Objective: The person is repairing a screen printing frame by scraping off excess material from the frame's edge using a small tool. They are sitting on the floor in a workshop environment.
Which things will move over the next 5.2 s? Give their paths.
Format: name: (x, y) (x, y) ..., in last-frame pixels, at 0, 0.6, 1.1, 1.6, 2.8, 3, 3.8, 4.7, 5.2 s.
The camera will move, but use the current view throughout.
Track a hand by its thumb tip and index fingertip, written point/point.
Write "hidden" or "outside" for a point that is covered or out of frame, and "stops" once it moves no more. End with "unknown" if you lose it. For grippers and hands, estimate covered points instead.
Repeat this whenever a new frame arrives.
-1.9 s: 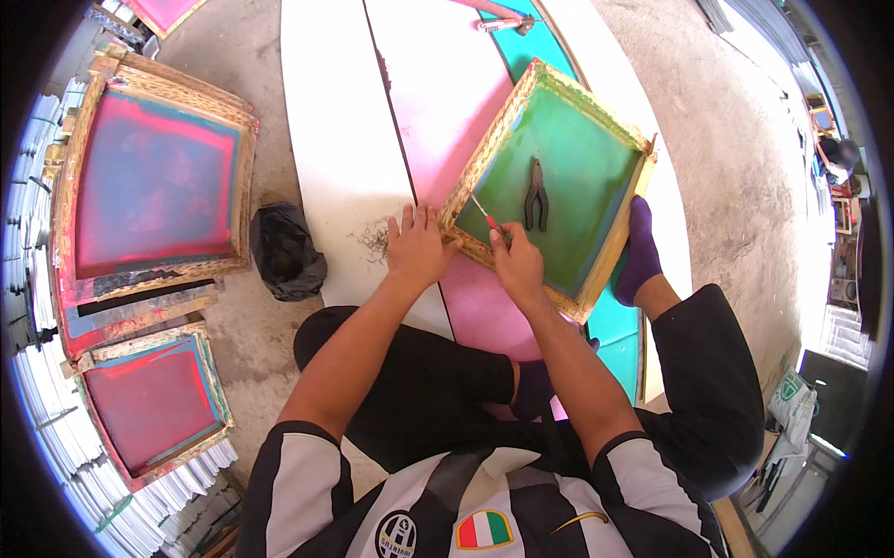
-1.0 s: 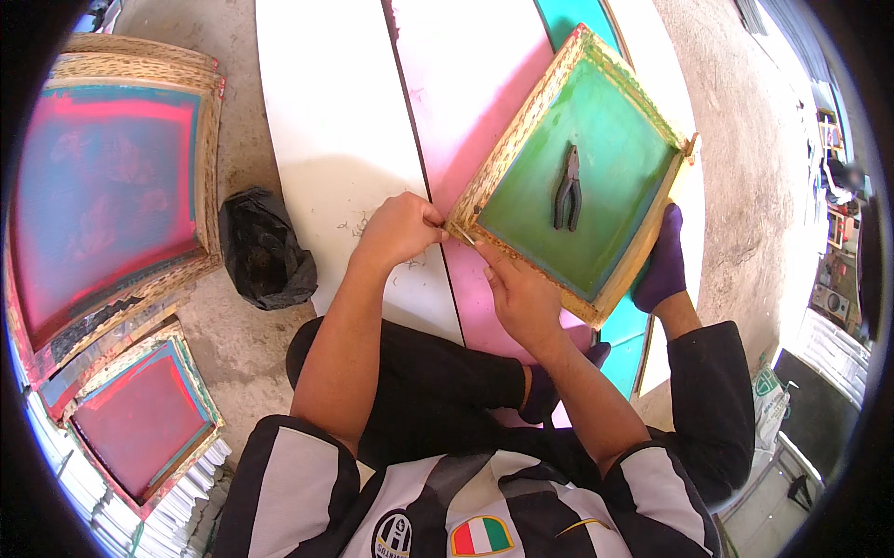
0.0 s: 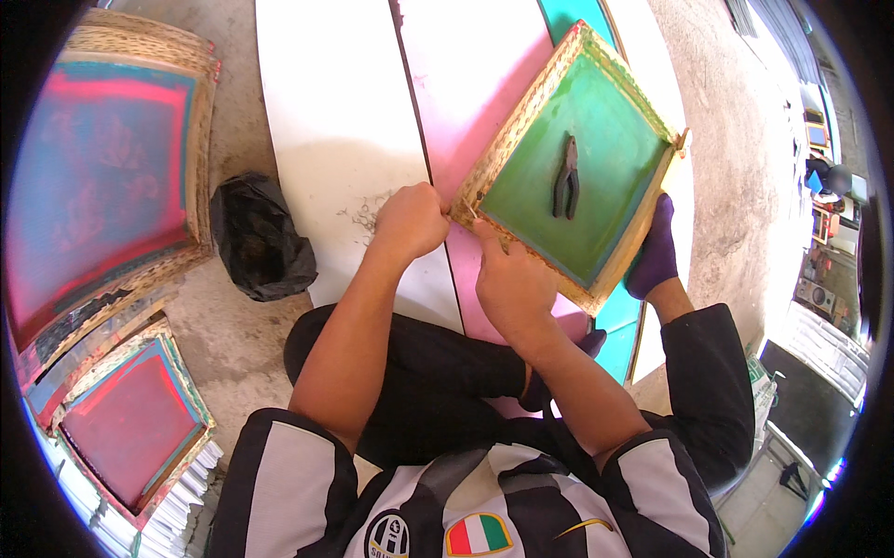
small red-handled screwdriver: (483, 225) (482, 223) (483, 224) (484, 221) (485, 223) (462, 202) (487, 220) (482, 220) (488, 224)
right hand: (490, 259)/(484, 232) (490, 249)/(484, 226) (488, 247)/(482, 223) (494, 236)/(487, 217) (494, 243)/(485, 220) (474, 228)/(470, 207) (505, 247)/(496, 219) (496, 248)/(490, 225) (491, 234)/(488, 212)

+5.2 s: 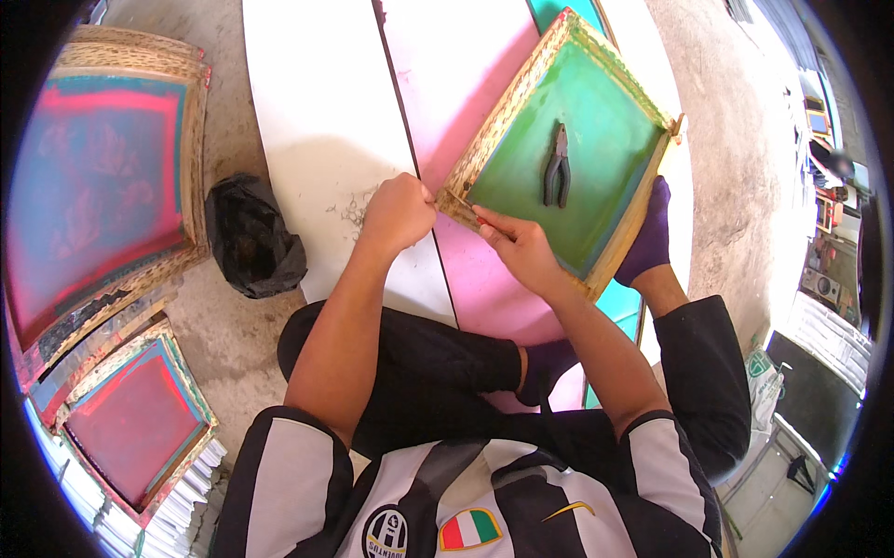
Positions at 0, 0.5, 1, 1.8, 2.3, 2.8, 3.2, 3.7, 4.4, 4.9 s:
right hand: (481, 227)/(477, 206) (491, 222)/(483, 214) (493, 241)/(486, 219) (477, 239)/(477, 214) (491, 233)/(489, 212) (488, 241)/(485, 214) (482, 241)/(477, 210) (479, 238)/(477, 210) (485, 226)/(482, 201) (491, 224)/(489, 208)

